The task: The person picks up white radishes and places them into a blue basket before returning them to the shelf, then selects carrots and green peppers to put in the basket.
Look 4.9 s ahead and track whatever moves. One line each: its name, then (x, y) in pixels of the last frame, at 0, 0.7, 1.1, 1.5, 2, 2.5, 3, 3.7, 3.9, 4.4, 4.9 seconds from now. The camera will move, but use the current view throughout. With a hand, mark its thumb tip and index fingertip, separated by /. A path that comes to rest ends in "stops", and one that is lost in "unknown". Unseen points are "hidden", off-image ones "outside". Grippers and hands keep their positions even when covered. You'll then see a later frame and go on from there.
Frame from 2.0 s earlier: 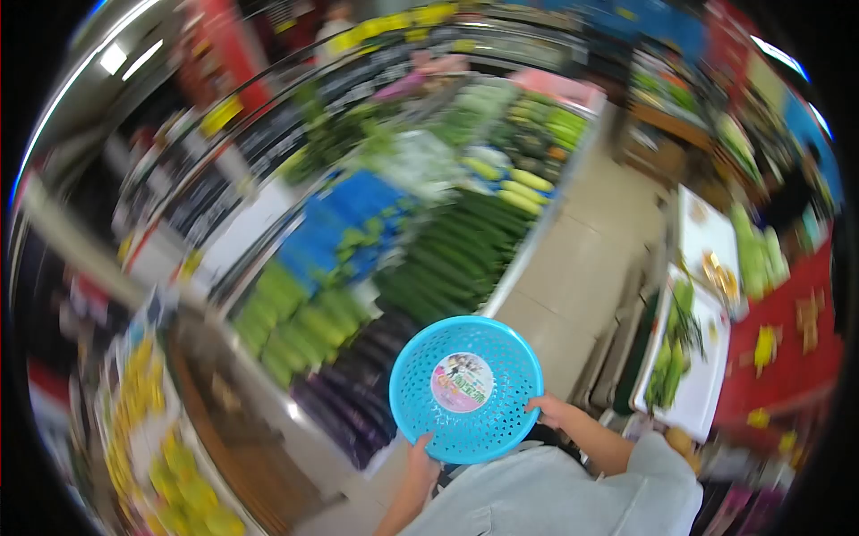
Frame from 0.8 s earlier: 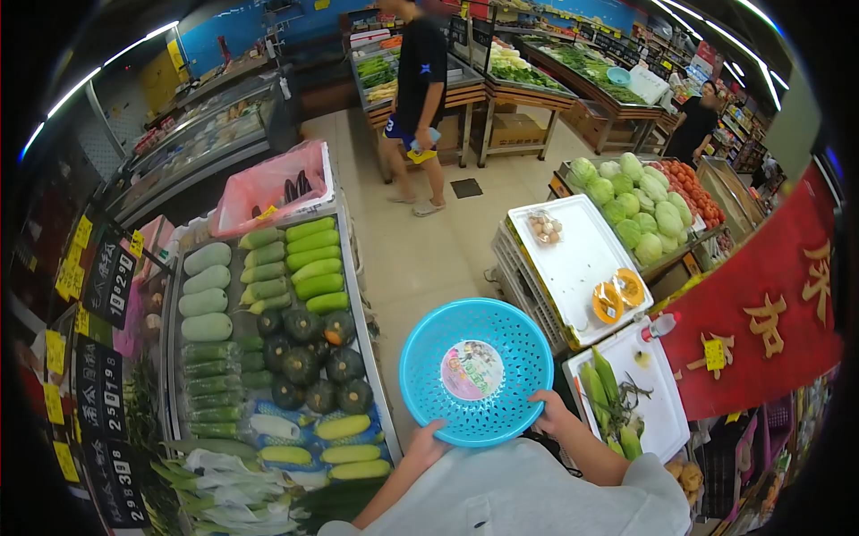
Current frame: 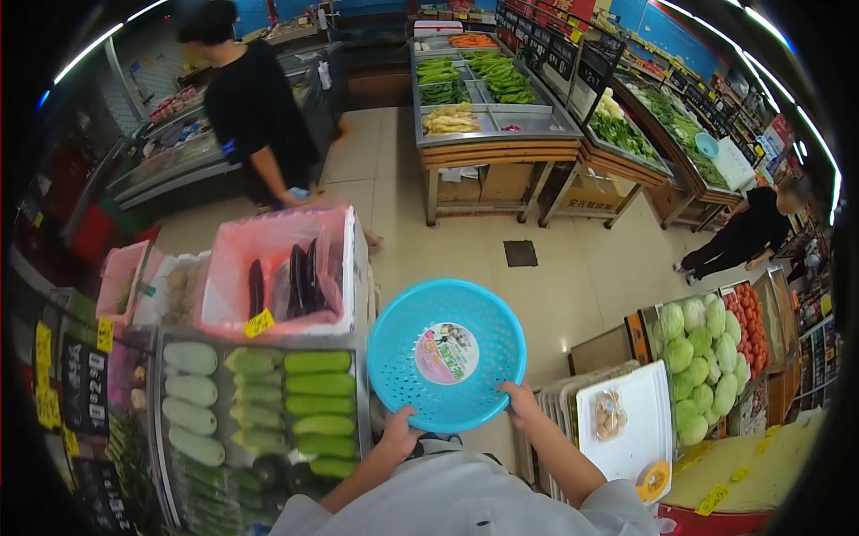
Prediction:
blue plastic basket: (446, 355) (428, 190) (414, 127) (377, 97) (379, 73) (368, 39) (378, 24) (402, 16) (408, 17) (416, 22) (419, 22)
white radish with green stalks: hidden hidden (425, 47) (425, 47) (425, 47) (425, 47) (425, 47) (424, 48) (424, 46) (429, 18) (425, 25)
left hand: (417, 413)/(416, 394) (403, 215)/(399, 212) (401, 143)/(395, 145) (356, 108)/(353, 111) (354, 79)/(356, 80) (352, 44)/(352, 46) (361, 28)/(363, 29) (387, 14)/(389, 17) (393, 15)/(396, 18) (405, 22)/(410, 23) (406, 21)/(410, 23)
right hand: (498, 389)/(497, 372) (467, 212)/(467, 214) (451, 139)/(449, 143) (399, 102)/(400, 106) (388, 79)/(389, 83) (379, 41)/(380, 45) (383, 25)/(382, 28) (418, 37)/(425, 38) (417, 36)/(425, 36) (420, 11)/(426, 12) (415, 14)/(422, 17)

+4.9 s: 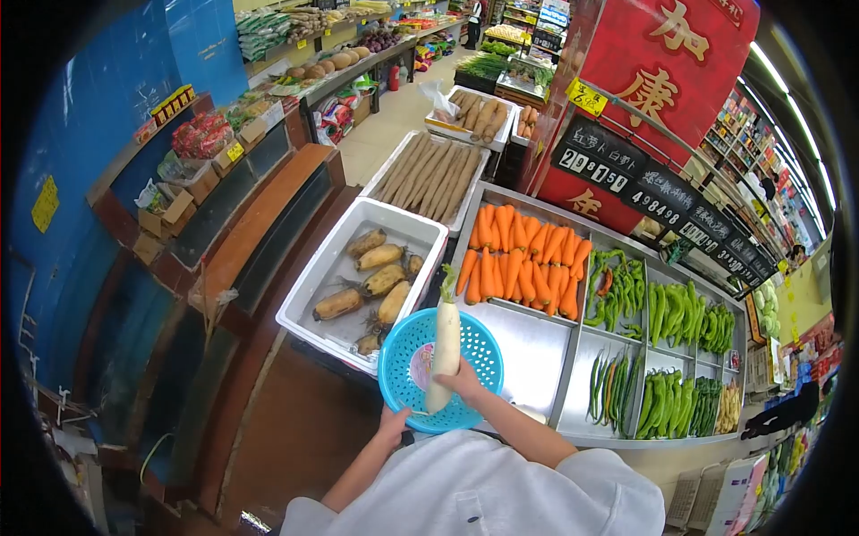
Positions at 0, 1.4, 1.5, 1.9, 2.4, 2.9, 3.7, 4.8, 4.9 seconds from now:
blue plastic basket: (438, 370) (442, 364) (441, 365) (442, 365) (442, 364) (442, 369) (455, 368) (470, 363) (471, 363)
white radish with green stalks: (444, 354) (449, 352) (450, 353) (451, 352) (451, 350) (455, 353) (461, 359) stops
white radish with trimmed top: hidden hidden hidden (547, 355) (530, 345) (475, 360) (500, 366) (531, 404) (527, 402)
left hand: (411, 411)/(401, 394) (411, 410)/(404, 395) (411, 410)/(406, 394) (411, 409)/(405, 395) (410, 409)/(405, 396) (415, 410)/(403, 390) (419, 405)/(413, 383) (426, 358)/(417, 347) (429, 360)/(421, 350)
right hand: (435, 381)/(442, 358) (476, 414)/(470, 397) (494, 411)/(490, 392) (555, 346)/(562, 334) (530, 335)/(545, 304) (476, 335)/(488, 321) (505, 350)/(524, 338) (547, 406)/(546, 400) (544, 408)/(541, 396)

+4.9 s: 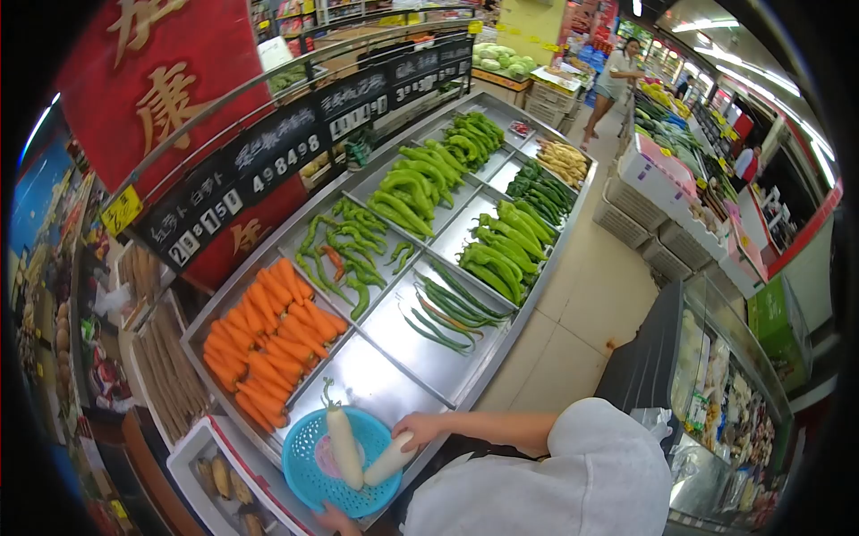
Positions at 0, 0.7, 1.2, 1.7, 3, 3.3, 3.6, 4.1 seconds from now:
blue plastic basket: (341, 461) (346, 462) (345, 460) (343, 462) (297, 473) (304, 472) (308, 471) (306, 485)
white radish with green stalks: (344, 446) (350, 448) (349, 448) (347, 448) (281, 470) (295, 451) (325, 432) (363, 416)
white radish with trimmed top: (391, 458) (377, 404) (372, 382) (390, 376) stops
left hand: (323, 501)/(314, 499) (326, 500)/(320, 501) (325, 499)/(317, 499) (327, 500)/(319, 499) (315, 523)/(294, 511) (320, 524)/(299, 512) (320, 523)/(297, 510) outside/(304, 528)
right hand: (403, 450)/(394, 437) (413, 430)/(401, 414) (391, 412)/(400, 387) (350, 465)/(361, 450) (288, 488)/(283, 467) (292, 464)/(292, 443) (320, 440)/(320, 425) (358, 428)/(364, 409)

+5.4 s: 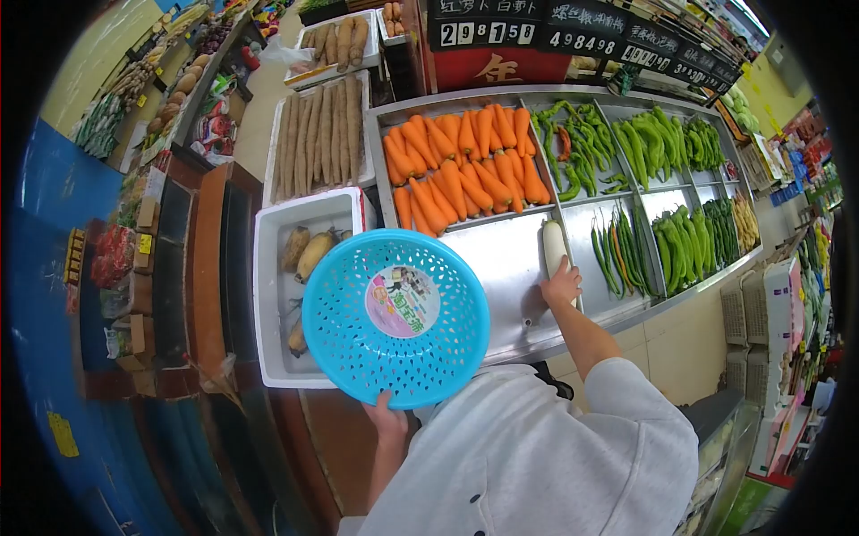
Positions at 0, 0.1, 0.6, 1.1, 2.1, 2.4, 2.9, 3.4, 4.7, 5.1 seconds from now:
blue plastic basket: (396, 316) (396, 320) (406, 312) (404, 313) (411, 318) (428, 306) (452, 304) (453, 301) stops
white radish with trimmed top: (556, 257) (557, 260) (541, 269) (485, 300) hidden hidden hidden hidden hidden hidden
orange carrot: hidden hidden hidden (452, 186) (452, 186) (447, 192) (438, 322) (457, 298) (434, 323) (434, 323)
orange carrot: hidden hidden hidden hidden hidden hidden hidden (447, 171) (443, 310) (444, 310)
left hand: (389, 394)/(365, 371) (391, 397)/(367, 374) (398, 390)/(377, 366) (399, 389)/(382, 369) (401, 385)/(381, 371) (411, 367)/(393, 349) (429, 359)/(418, 343) (426, 355)/(415, 340) stops
right hand: (545, 282)/(566, 258) (551, 282)/(572, 262) (530, 287)/(556, 277) (475, 319)/(493, 307) (427, 225)/(444, 214) (456, 208)/(455, 215) (463, 336)/(465, 329) (442, 182)/(458, 158) (451, 302)/(446, 296) (469, 202)/(474, 185)

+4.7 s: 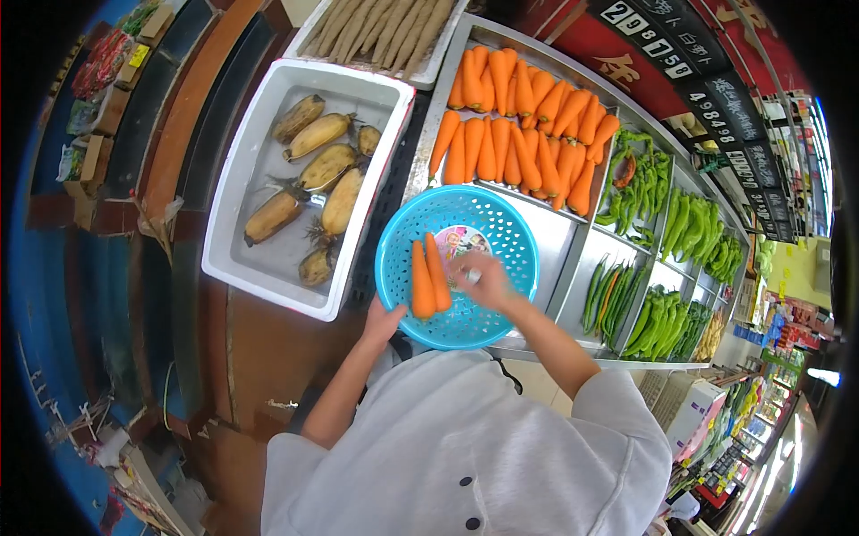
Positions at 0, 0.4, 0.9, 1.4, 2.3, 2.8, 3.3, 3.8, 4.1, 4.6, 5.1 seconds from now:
orange carrot: hidden (525, 153) (503, 218) (457, 275) (458, 276) (462, 275) (459, 273) (461, 275) (461, 276) (467, 276) (463, 271)
orange carrot: (526, 159) (526, 159) (526, 159) (526, 159) (520, 244) (475, 263) stops
orange carrot: hidden hidden hidden hidden hidden (575, 179) (567, 174) (534, 240) (490, 264) (499, 265) (494, 252)
right hand: (457, 277)/(455, 268) (522, 174)/(536, 160) (493, 245)/(508, 225) (523, 210)/(524, 211) (517, 278)/(513, 268) (528, 246)/(530, 247) (548, 196)/(555, 202) (557, 273)/(540, 281) (515, 276)/(500, 289) (566, 219)/(572, 222) (573, 193)/(578, 202)

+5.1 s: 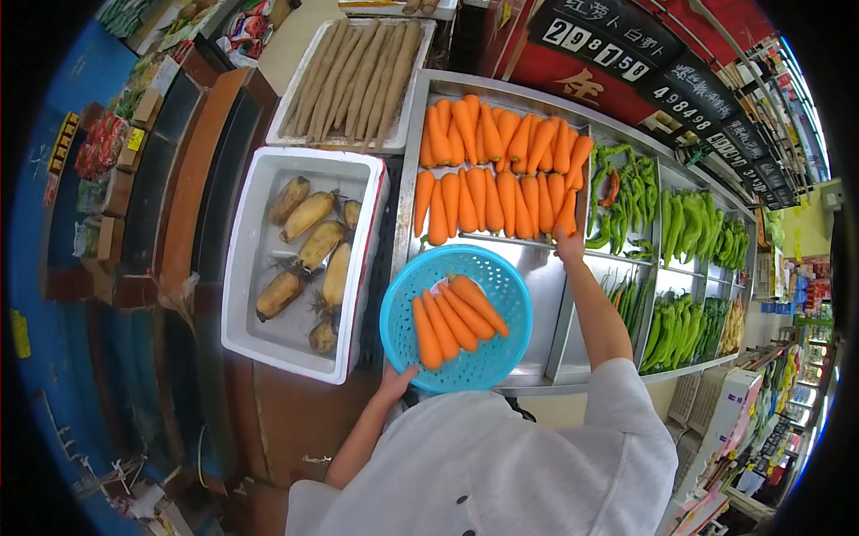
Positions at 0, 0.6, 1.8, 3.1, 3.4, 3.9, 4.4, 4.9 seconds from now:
blue plastic basket: (455, 318) (457, 319) (553, 346) (570, 337) stops
orange carrot: (425, 335) (429, 336) (516, 353) (539, 345) (536, 343) (555, 343) (468, 226) (448, 198)
orange carrot: (442, 326) (444, 329) (527, 357) (550, 351) (546, 348) stops
orange carrot: (458, 323) hidden (540, 352) (560, 345) (557, 344) (557, 346) (555, 342) (551, 340)
orange carrot: (470, 314) hidden (567, 361) (587, 349) (583, 348) (582, 352) (579, 345) (576, 340)
orange carrot: (479, 304) (483, 315) (591, 348) (608, 336) (604, 338) (603, 340) (601, 334) (599, 328)
orange carrot: (566, 216) (464, 331) (570, 348) (587, 339) (585, 340) (583, 342) (581, 337) (578, 332)
left hand: (415, 367)/(402, 346) (418, 366)/(408, 343) (508, 387)/(503, 369) (538, 379)/(530, 360) (560, 373)/(557, 345) (543, 369)/(554, 347) (479, 247)/(460, 233) (447, 219)/(439, 194)
right hand: (557, 226)/(565, 232) (470, 349)/(474, 344) (590, 380)/(592, 359) (601, 367)/(601, 353) stops

